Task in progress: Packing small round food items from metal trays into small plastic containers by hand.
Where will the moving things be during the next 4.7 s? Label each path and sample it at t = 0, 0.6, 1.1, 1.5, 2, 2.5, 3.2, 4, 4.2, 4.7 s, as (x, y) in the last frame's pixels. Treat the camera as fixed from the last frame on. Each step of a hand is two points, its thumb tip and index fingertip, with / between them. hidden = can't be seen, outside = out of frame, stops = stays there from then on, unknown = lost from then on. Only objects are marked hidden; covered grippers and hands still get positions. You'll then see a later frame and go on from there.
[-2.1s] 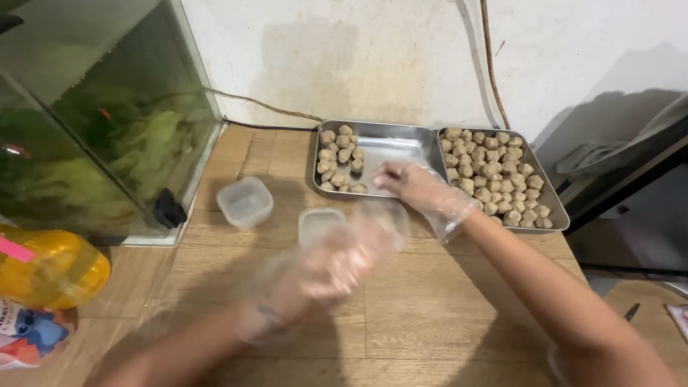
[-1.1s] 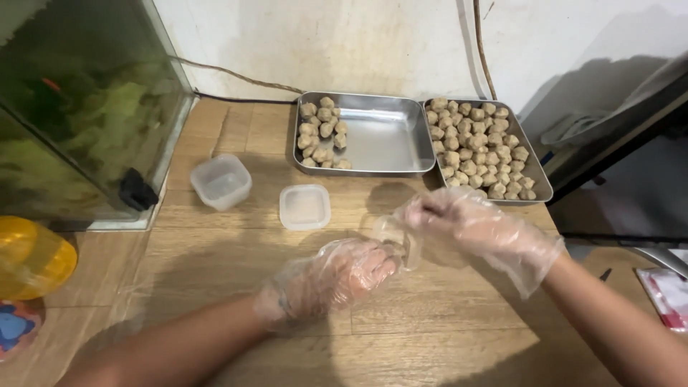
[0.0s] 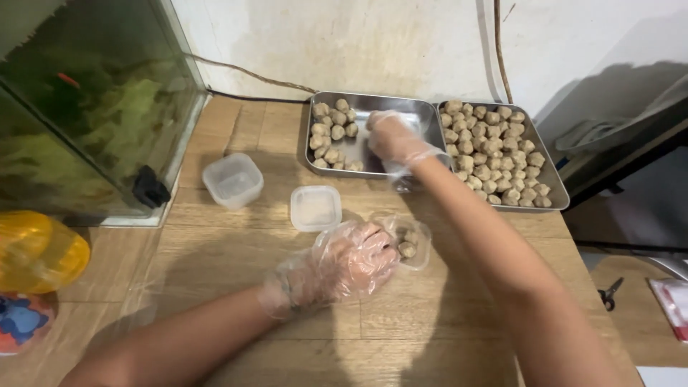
small clear plastic container: (406, 243) (406, 238) (404, 229) (410, 236) (410, 236) (410, 236) (426, 258) hidden hidden hidden
clear square plastic lid: (316, 207) (316, 207) (316, 207) (326, 207) (337, 187) (421, 216) (430, 251) hidden hidden hidden
small clear plastic container: (233, 180) (233, 180) (233, 180) (233, 180) (233, 180) (233, 180) (233, 180) (244, 180) (249, 177) (248, 175)
handful of meatballs: (407, 243) (408, 244) (408, 244) (408, 244) (408, 244) (415, 252) (426, 263) hidden hidden hidden
left hand: (396, 262)/(385, 259) (395, 254)/(389, 254) (382, 246)/(401, 241) (323, 237)/(327, 186) (351, 225)/(362, 155) (411, 216)/(390, 165) (408, 252)/(413, 227) (260, 183)/(255, 197) (253, 167)/(247, 178) (222, 154)/(212, 162)
right hand: (370, 132)/(370, 124) (387, 227)/(378, 213) (414, 232)/(388, 215) (422, 222)/(420, 215) (418, 222)/(418, 181) (422, 262)/(405, 191) (396, 226)/(399, 172) (375, 139)/(371, 132) (406, 160)/(407, 153) (438, 187)/(433, 181)

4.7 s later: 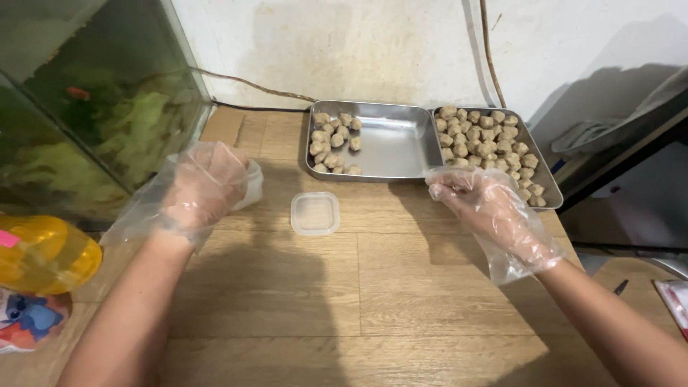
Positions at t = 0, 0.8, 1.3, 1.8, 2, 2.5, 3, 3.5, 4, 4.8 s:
small clear plastic container: (245, 181) (406, 268) (401, 258) (398, 254) (400, 254) (395, 255) (401, 256) (397, 255) (393, 255) (398, 262)
handful of meatballs: hidden (337, 167) (379, 180) (404, 217) (413, 231) (395, 247) (402, 250) (397, 249) (397, 257) (396, 271)
left hand: (221, 161)/(211, 168) (394, 293)/(419, 284) (397, 275)/(406, 280) (407, 281)/(403, 281) (404, 279)/(396, 281) (397, 276)/(397, 271) (393, 280)/(404, 266) (406, 296)/(396, 207) (406, 272)/(399, 220) (342, 241)/(368, 203)
right hand: (426, 188)/(422, 182) (323, 164)/(339, 155) (383, 185)/(378, 187) (386, 251)/(395, 272) (404, 257)/(402, 253) (394, 216)/(395, 197) (350, 145)/(344, 123) (387, 218)/(386, 205) (388, 258)/(387, 257) (415, 224)/(408, 219)

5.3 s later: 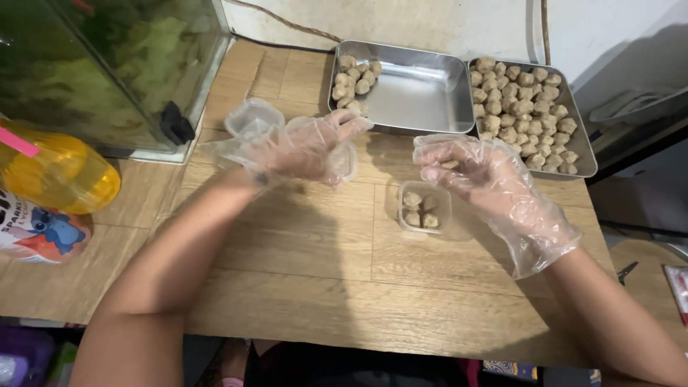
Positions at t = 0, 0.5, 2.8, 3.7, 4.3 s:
clear square plastic lid: (338, 161) (421, 158) (491, 223) (491, 223) hidden
left hand: (337, 197)/(366, 133) (432, 190)/(429, 108) (384, 98)/(387, 78) (360, 181)/(308, 116) (345, 190)/(338, 115)
right hand: (424, 178)/(419, 162) (390, 211)/(415, 109) outside/(104, 380) (347, 121)/(347, 133) (516, 288)/(494, 264)

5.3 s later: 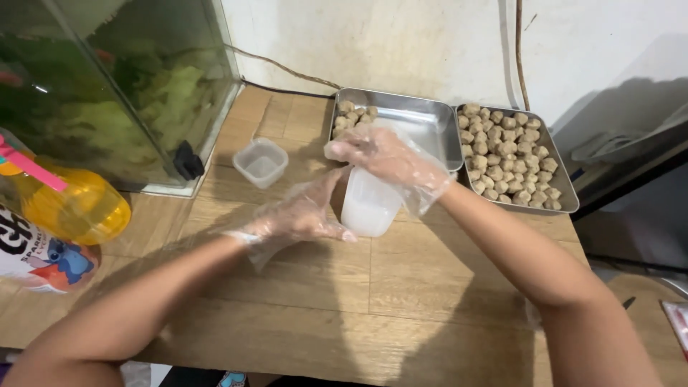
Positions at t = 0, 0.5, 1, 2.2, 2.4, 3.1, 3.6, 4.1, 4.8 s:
small clear plastic container: (260, 162) (260, 162) (260, 162) (260, 162) (260, 162) (260, 162) (269, 183) (299, 192) hidden
stack of plastic lids: (372, 201) (372, 200) (372, 200) (372, 200) (372, 200) (372, 200) (372, 200) (372, 200) (362, 181)
stack of plastic containers: hidden hidden hidden hidden hidden (258, 120) (266, 139) (301, 157) (309, 163)
left hand: (360, 248)/(358, 169) (288, 169)/(291, 172) (291, 127)/(302, 141) (288, 138)/(280, 133) (309, 121)/(294, 111) (244, 111)/(234, 84) (301, 181)/(273, 165) (310, 206)/(286, 160) (327, 212)/(301, 127)
right hand: (329, 149)/(330, 152) (390, 184)/(387, 175) (384, 306)/(370, 292) outside outside/(138, 383) (261, 103)/(268, 112) (271, 105)/(290, 126) (307, 122)/(316, 132) (372, 210)/(357, 160)

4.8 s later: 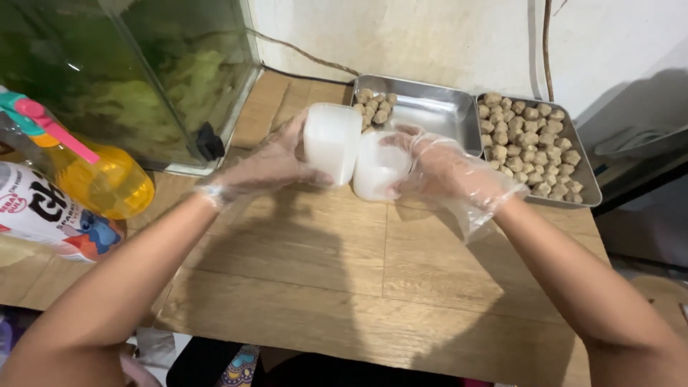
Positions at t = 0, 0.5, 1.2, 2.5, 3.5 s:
pink plastic basin: hidden (119, 370) (135, 351) (472, 106) (440, 69)
left hand: (348, 193)/(324, 110) outside (464, 63)/(448, 72) (382, 60)/(382, 64) (381, 34)/(383, 41)
right hand: (391, 195)/(378, 145) (231, 310)/(216, 298) (152, 379)/(163, 375) (519, 79)/(511, 92) (509, 75)/(480, 118)

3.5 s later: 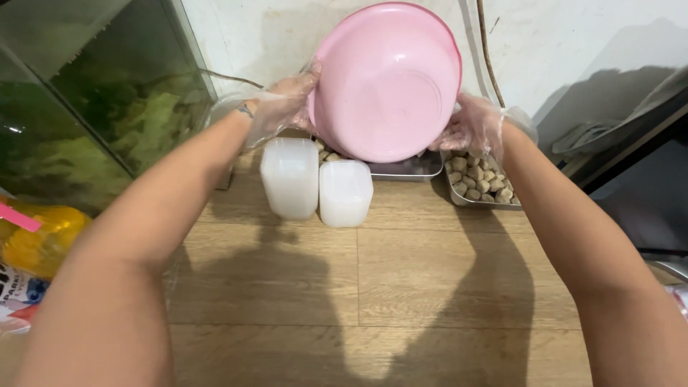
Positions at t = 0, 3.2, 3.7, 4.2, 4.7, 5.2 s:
small clear plastic container: hidden (284, 148) (294, 117) (393, 236) (388, 248) (384, 241)
right hand: (453, 81)/(435, 124) (296, 168)/(303, 167) (326, 128)/(327, 136) (418, 235)/(393, 234) (425, 167)/(430, 162) (399, 170)/(396, 156)

